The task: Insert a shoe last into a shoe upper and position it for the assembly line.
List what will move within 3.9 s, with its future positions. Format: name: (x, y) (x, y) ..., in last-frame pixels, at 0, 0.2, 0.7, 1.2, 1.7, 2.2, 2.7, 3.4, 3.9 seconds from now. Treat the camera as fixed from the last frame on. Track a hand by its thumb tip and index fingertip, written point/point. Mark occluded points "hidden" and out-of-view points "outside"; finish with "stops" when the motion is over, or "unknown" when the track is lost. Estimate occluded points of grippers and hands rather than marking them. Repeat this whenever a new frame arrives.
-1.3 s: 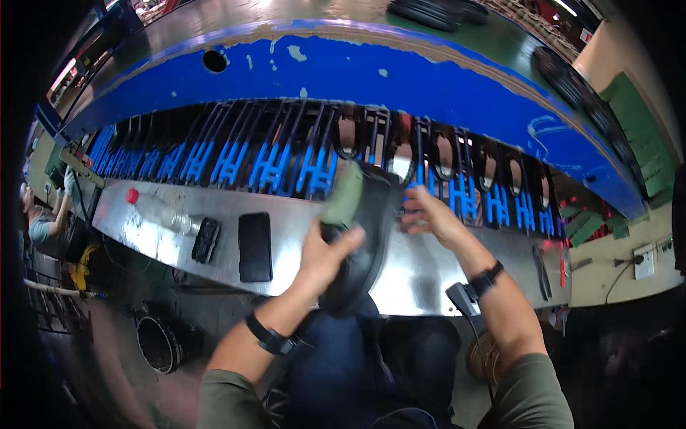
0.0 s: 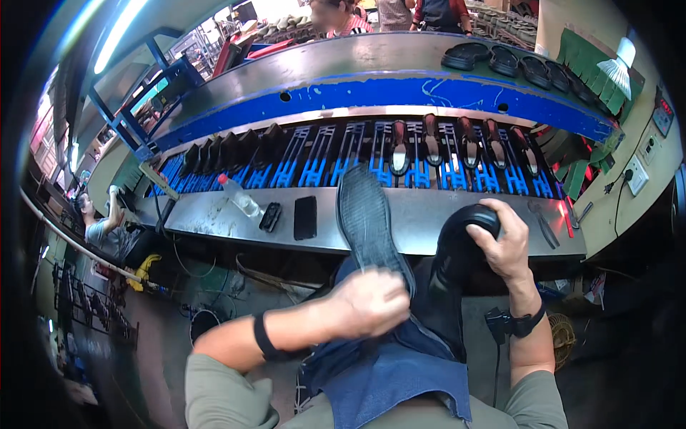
black shoe upper on green last: (452, 277) (445, 320) (447, 322) (436, 317) (403, 357) (406, 355) (403, 357) (433, 338) (442, 329)
black rubber shoe sole: (370, 227) (362, 297) (353, 301) (351, 311) (382, 313) (387, 318) (384, 322) (407, 310) (420, 287)
left hand: (404, 315)/(394, 306) (395, 347)/(392, 340) (330, 263)/(359, 252) (305, 270)/(351, 270) (364, 291)/(400, 295) (375, 309)/(404, 306) (374, 315)/(403, 312) (415, 356)/(402, 289) (407, 321)/(420, 273)
right hand: (471, 227)/(484, 204) (453, 275)/(454, 263) (480, 311)/(434, 314) (461, 297)/(424, 302) (432, 343)/(400, 341) (431, 343)/(403, 340) (427, 343)/(401, 342) (452, 322)/(416, 327) (463, 304)/(427, 298)

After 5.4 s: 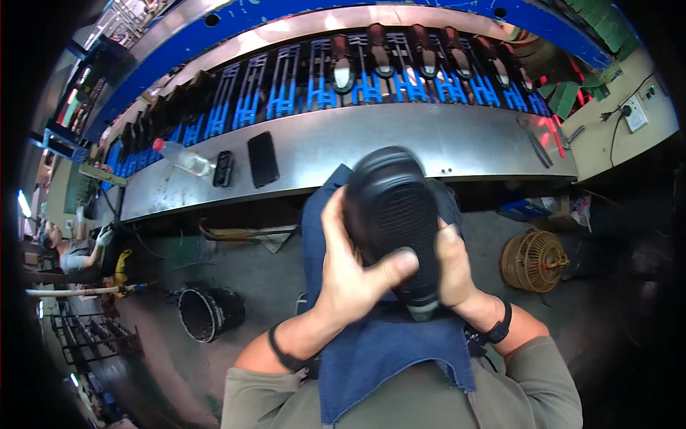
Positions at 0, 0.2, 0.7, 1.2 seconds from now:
black shoe upper on green last: (399, 231) (318, 255) (326, 286) (333, 294)
black rubber shoe sole: (370, 177) (339, 219) (347, 249) (355, 261)
left hand: (411, 255)/(353, 184) (278, 232)/(330, 209) (289, 258)/(338, 228) (305, 266)/(353, 218)
right hand: (440, 228)/(404, 221) (361, 313)/(358, 261) (358, 257)/(332, 213) (361, 278)/(345, 233)

